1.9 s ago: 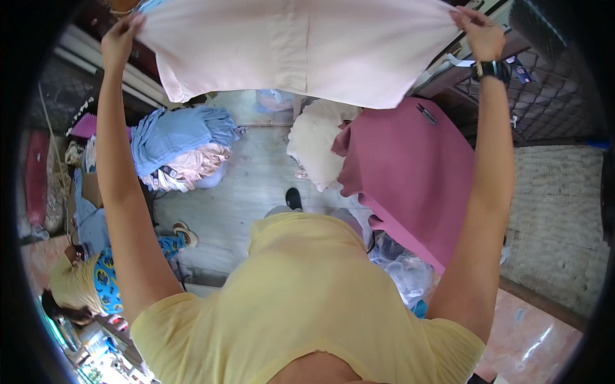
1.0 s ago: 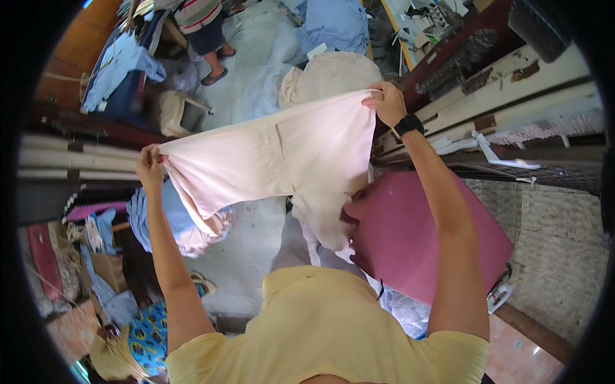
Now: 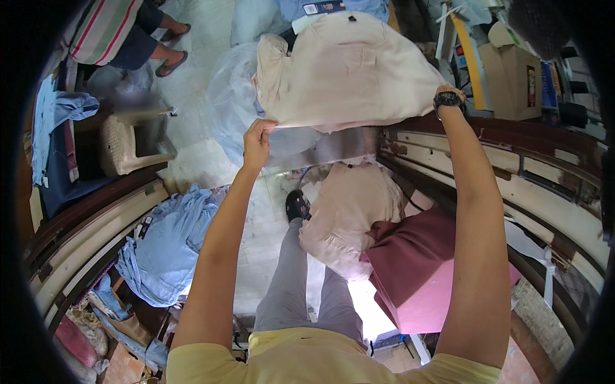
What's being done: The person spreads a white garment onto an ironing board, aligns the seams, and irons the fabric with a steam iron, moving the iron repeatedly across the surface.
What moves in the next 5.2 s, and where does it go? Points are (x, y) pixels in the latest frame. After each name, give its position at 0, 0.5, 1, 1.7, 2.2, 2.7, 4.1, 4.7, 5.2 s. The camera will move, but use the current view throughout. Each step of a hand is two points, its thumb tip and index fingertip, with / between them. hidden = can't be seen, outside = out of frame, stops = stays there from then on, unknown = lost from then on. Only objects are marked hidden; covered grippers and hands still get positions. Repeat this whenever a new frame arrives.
cream long-sleeved top: (346, 77) (348, 102) stops
cream long-sleeved top: (348, 216) (348, 216) (342, 202) (343, 242) (331, 356) (447, 354) (461, 255) (482, 288) (484, 291)
left hand: (267, 126)/(274, 124) (309, 211)/(308, 200) (334, 261)/(328, 252) (352, 346)/(349, 340) outside outside (465, 316)/(464, 312) (483, 347)/(484, 344) (476, 361)/(480, 358)
right hand: (441, 94)/(444, 91) (377, 119)/(380, 115) (344, 273)/(341, 260) (352, 268)/(347, 259) (394, 362)/(395, 362) outside/(502, 380) (473, 313)/(478, 306) (486, 343)/(491, 340) (481, 337)/(488, 335)

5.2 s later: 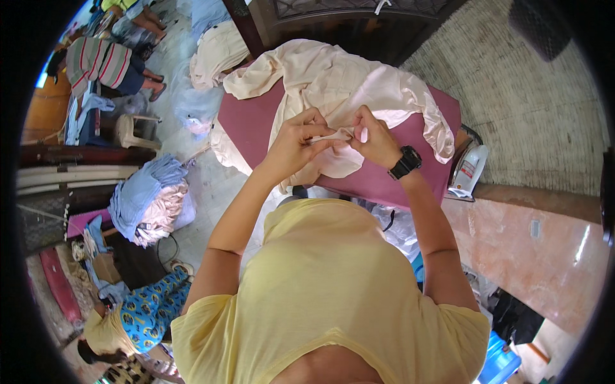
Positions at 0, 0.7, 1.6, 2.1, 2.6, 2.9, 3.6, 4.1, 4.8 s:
cream long-sleeved top: (332, 96) (362, 117) (465, 73) (287, 84) (256, 127) (352, 113) (353, 135) (342, 129) (344, 129)
left hand: (331, 144)/(333, 133) (290, 155)/(291, 144) unknown
right hand: (356, 135)/(356, 121) (451, 132)/(457, 122) unknown

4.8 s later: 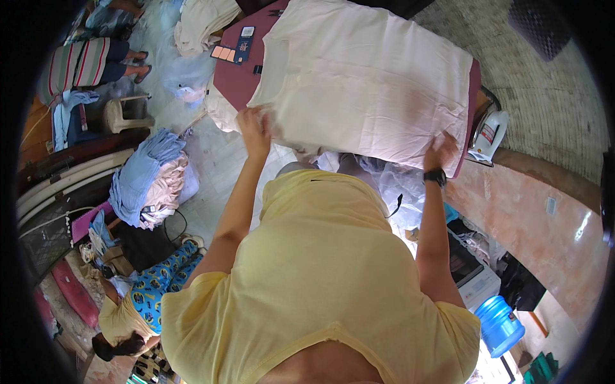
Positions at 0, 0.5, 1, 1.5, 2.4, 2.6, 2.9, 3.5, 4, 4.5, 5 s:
cream long-sleeved top: (360, 84) (365, 77) (365, 80) (356, 79) (362, 90) (350, 88) (356, 85) (364, 82) (368, 84) (391, 87) (403, 89)
left hand: (270, 116)/(265, 110) (325, 89)/(324, 89) (259, 108)/(260, 108) (228, 186)/(216, 192) (231, 154)/(235, 159) (227, 169)/(223, 167) (255, 136)/(255, 135) (256, 127)/(248, 123) (225, 129)/(229, 135) (437, 87)/(448, 89) (453, 97)/(459, 96)
right hand: (432, 138)/(441, 133) (343, 81)/(344, 80) (336, 92)/(337, 78) (338, 93)/(337, 78) (448, 159)/(457, 160) (444, 157)/(452, 159) (448, 156)/(457, 157) (447, 159)/(454, 167) (442, 171)/(447, 172) (440, 138)/(448, 137) (443, 142)/(447, 146)

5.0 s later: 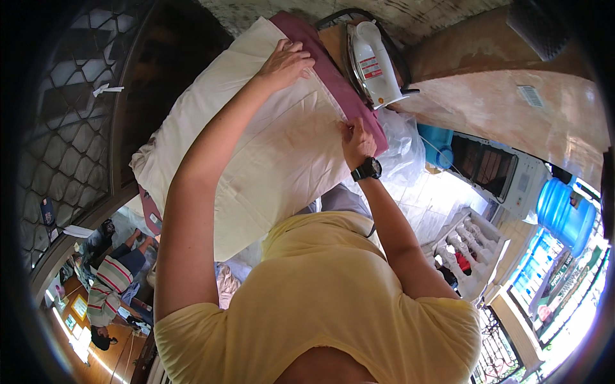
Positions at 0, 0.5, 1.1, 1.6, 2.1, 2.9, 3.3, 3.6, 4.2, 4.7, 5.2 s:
cream long-sleeved top: (255, 142) (262, 141) (263, 139) (277, 132) (243, 149) (239, 149) (242, 148) (243, 147) (243, 149) (238, 147) (234, 167)
left hand: (305, 77)/(307, 69) (296, 61)/(300, 55) (240, 32)/(248, 23) (248, 5)/outside (163, 157)/(152, 158) (139, 144)/(130, 125) (155, 163)/(152, 167) (162, 168)/(156, 171) (143, 179)/(139, 182) (148, 193)/(142, 196) (196, 239)/(197, 243)
right hand: (343, 127)/(351, 124) (364, 160)/(376, 158) (356, 170)/(364, 164) (371, 153)/(378, 153) (318, 85)/(326, 72) (285, 27)/(294, 14) (283, 22)/(292, 10) (282, 25)/(289, 7) (284, 20)/(293, 8) (299, 21)/(303, 6) (349, 115)/(353, 98)

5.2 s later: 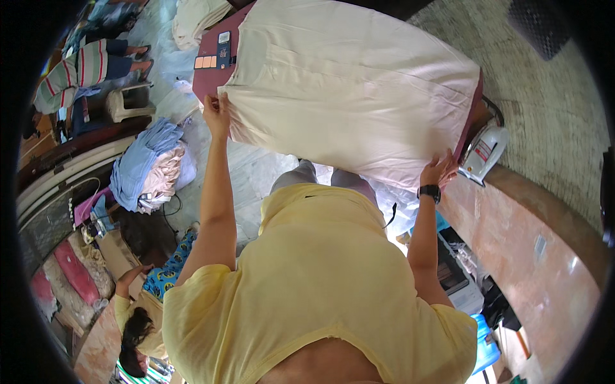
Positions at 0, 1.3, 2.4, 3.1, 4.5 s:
cream long-sleeved top: (346, 88) (354, 91) (347, 91) (354, 88) (361, 98)
left hand: (227, 95)/(222, 99) (235, 118)/(228, 123) (243, 27)/(233, 27) (360, 99)/(370, 75) (457, 117)/(462, 117)
right hand: (436, 154)/(450, 149) (434, 189)/(438, 193) (460, 113)/(470, 120) (445, 152)/(453, 154) (418, 199)/(415, 201)

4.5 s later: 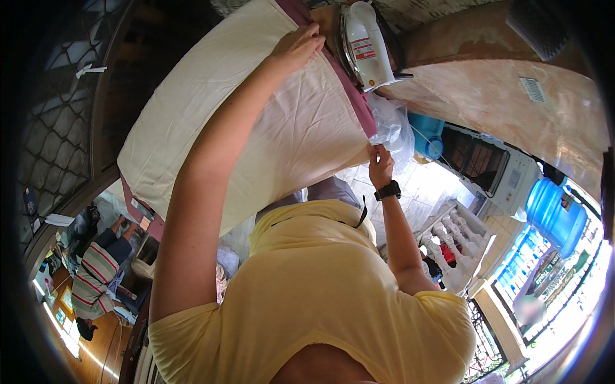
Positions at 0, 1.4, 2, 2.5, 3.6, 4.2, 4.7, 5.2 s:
cream long-sleeved top: (250, 120) (227, 130) (227, 130) (239, 124) (240, 120) (235, 120) (230, 128) (237, 133)
white steam iron: (365, 48) (315, 71) (309, 50) (322, 48) (293, 68) (245, 101) (203, 142) (177, 171)
left hand: (312, 51)/(314, 47) (289, 85)/(286, 64) (260, 92)/(253, 76) (174, 188)/(168, 191) (157, 181)/(159, 188) stops
right hand: (370, 147)/(372, 149) (302, 60)/(332, 56) (291, 33)/(326, 25) (298, 24)/(318, 20) (297, 46)/(323, 53) (242, 80)/(271, 75) (198, 136)/(208, 115) (172, 180)/(174, 149)

